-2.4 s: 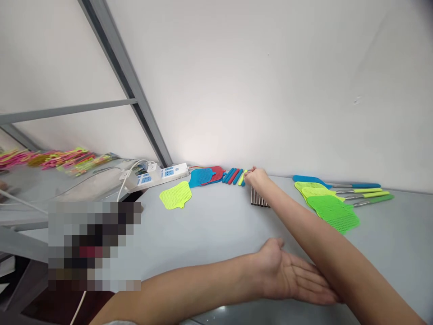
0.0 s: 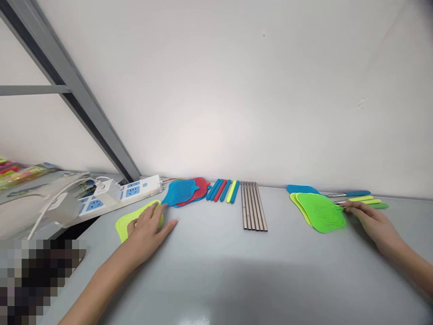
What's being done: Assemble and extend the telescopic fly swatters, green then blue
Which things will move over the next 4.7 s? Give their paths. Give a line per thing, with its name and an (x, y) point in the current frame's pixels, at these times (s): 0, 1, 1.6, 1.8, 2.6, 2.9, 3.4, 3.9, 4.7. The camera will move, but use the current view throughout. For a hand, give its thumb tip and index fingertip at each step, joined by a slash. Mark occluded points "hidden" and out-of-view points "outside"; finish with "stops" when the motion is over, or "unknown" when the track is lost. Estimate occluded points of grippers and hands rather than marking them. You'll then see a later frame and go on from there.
blue swatter head: (181, 191) (181, 191) (181, 191) (181, 191) (179, 188) (177, 186) (173, 181) (167, 176) (211, 217)
telescopic metal rod: (261, 207) (261, 207) (269, 216) (274, 216) (281, 222) (283, 223) (281, 207) (278, 203) (273, 202)
left hand: (173, 219)/(167, 206) (180, 220)/(180, 208) (178, 216)/(179, 210) (177, 216)/(177, 208) (177, 218)/(175, 215) (176, 216)/(175, 205) (174, 212)/(173, 202) (169, 207)/(169, 198) (186, 244)/(205, 236)
right hand: (348, 207)/(341, 204) (279, 217)/(270, 221) (277, 225)/(267, 229) (283, 217)/(272, 219) (283, 225)/(298, 233) (286, 225)/(301, 232) (288, 208)/(289, 221) (290, 206)/(286, 212) (294, 205)/(299, 215)

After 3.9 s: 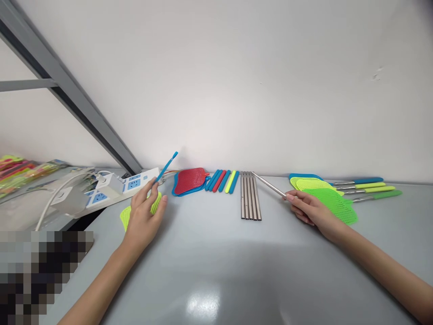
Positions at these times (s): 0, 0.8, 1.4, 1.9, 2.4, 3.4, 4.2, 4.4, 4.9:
blue swatter head: (165, 169) (208, 208) (200, 227) (199, 237) (202, 229) (202, 229) (201, 234) (200, 235) (200, 241)
telescopic metal rod: (279, 192) (275, 191) (272, 194) (272, 205) (260, 203) (261, 216) stops
left hand: (167, 199)/(166, 190) (181, 235)/(197, 228) (186, 218)/(190, 208) (192, 213)/(193, 201) (192, 214)/(195, 209) (192, 214)/(196, 209) (191, 215)/(195, 203) (190, 213)/(195, 202) (197, 222)/(209, 219)
right hand: (289, 196)/(286, 201) (294, 195)/(299, 205) (292, 197)/(289, 202) (294, 196)/(283, 198) (287, 203)/(273, 201) (289, 203)/(273, 205) (286, 203)/(272, 207) (286, 203)/(271, 205) (287, 202)/(275, 209)

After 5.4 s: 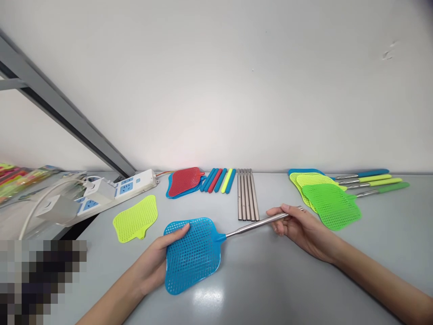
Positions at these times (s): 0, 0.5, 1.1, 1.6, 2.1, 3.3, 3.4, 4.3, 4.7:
blue swatter head: (192, 255) (191, 252) (185, 246) (184, 247) (186, 248) (191, 241) (191, 244) (189, 249) (188, 244)
left hand: (192, 228)/(206, 226) (192, 230)/(201, 225) (187, 219)/(193, 219) (189, 220)/(195, 222) (189, 220)/(195, 221) (188, 219)/(194, 220) (187, 220)/(193, 223) (185, 236)/(176, 250) (191, 230)/(184, 232)
right hand: (283, 205)/(267, 211) (283, 206)/(265, 211) (278, 217)/(271, 212) (274, 222)/(278, 236) (274, 219)/(287, 234) (276, 226)/(274, 230) (277, 226)/(275, 231) (279, 221)/(283, 235) (277, 219)/(280, 230)

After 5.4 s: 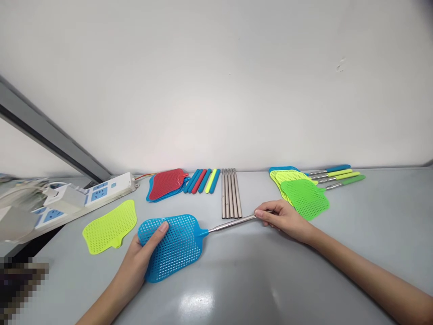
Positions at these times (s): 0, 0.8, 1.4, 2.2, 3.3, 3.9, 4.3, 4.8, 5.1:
blue swatter head: (172, 246) (171, 257) (173, 263) (179, 249) (200, 270) (202, 279) stops
telescopic metal rod: (242, 220) (243, 235) (248, 242) (251, 236) (271, 268) (275, 273) stops
left hand: (170, 225)/(170, 228) (179, 230)/(177, 236) (181, 236)/(176, 240) (180, 227)/(185, 233) (208, 257)/(207, 259) (209, 264)/(208, 267) (211, 267)/(209, 274) (213, 267)/(210, 273) (212, 264)/(209, 269)
right hand: (257, 213)/(260, 224) (253, 233)/(257, 245) (255, 239)/(266, 254) (258, 233)/(262, 252) (242, 271)/(257, 287) (245, 273)/(265, 290) (247, 276)/(266, 291) (246, 275)/(266, 291) (241, 276)/(262, 290)

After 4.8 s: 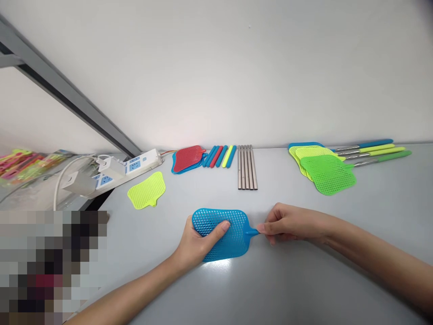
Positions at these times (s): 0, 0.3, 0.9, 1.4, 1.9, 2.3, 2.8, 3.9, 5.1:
blue swatter head: (221, 234) (220, 232) (215, 225) (234, 150) (295, 116) (314, 144) (314, 145) (311, 147) (378, 186)
telescopic metal rod: (288, 235) (288, 234) (282, 232) (293, 203) (283, 199) (269, 198) (270, 197) (270, 195) (279, 163)
blue handle grip: (231, 156) (231, 156) (231, 156) (231, 156) (231, 156) (231, 156) (231, 156) (229, 164) (265, 186)
left hand: (230, 223)/(227, 228) (228, 221)/(225, 225) (218, 209)/(220, 211) (191, 186)/(206, 195) (214, 192)/(223, 191) (233, 181)/(233, 164) (234, 180)/(230, 166) (233, 181)/(235, 172) (256, 220)/(265, 187)
right hand: (258, 231)/(276, 246) (254, 231)/(272, 244) (261, 226)/(261, 243) (274, 180)/(271, 196) (287, 165)/(279, 175) (284, 171)/(281, 179) (286, 170)/(284, 178) (286, 170)/(284, 177) (299, 165)/(287, 160)

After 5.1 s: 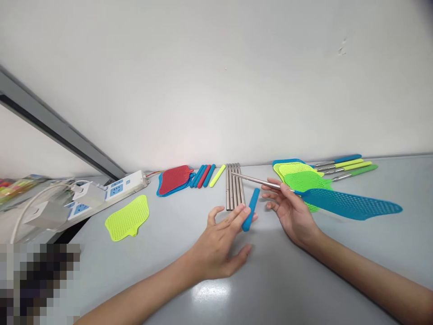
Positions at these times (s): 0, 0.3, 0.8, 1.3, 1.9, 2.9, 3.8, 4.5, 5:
blue swatter head: (352, 205) (345, 210) (337, 203) (341, 222) (335, 215) (344, 213) (338, 198) (339, 192) (331, 190)
telescopic metal rod: (264, 183) (257, 187) (247, 203) (242, 212) (249, 196) (256, 185) (254, 191) stops
blue handle grip: (251, 209) (265, 234) (266, 238) (272, 251) (258, 238) (210, 188) (210, 192) (208, 191) (218, 194)
left hand: (244, 246)/(250, 211) (257, 278)/(272, 239) (258, 280)/(277, 245) (263, 291)/(285, 260) (249, 266)/(257, 242) (231, 214)/(208, 184) (231, 213)/(212, 186) (233, 215)/(218, 186) (239, 225)/(233, 192)
right hand: (282, 185)/(271, 180) (271, 192)/(264, 185) (263, 204)/(252, 197) (257, 215)/(246, 208) (265, 202)/(257, 196) (277, 187)/(264, 180) (281, 187)/(266, 188) stops

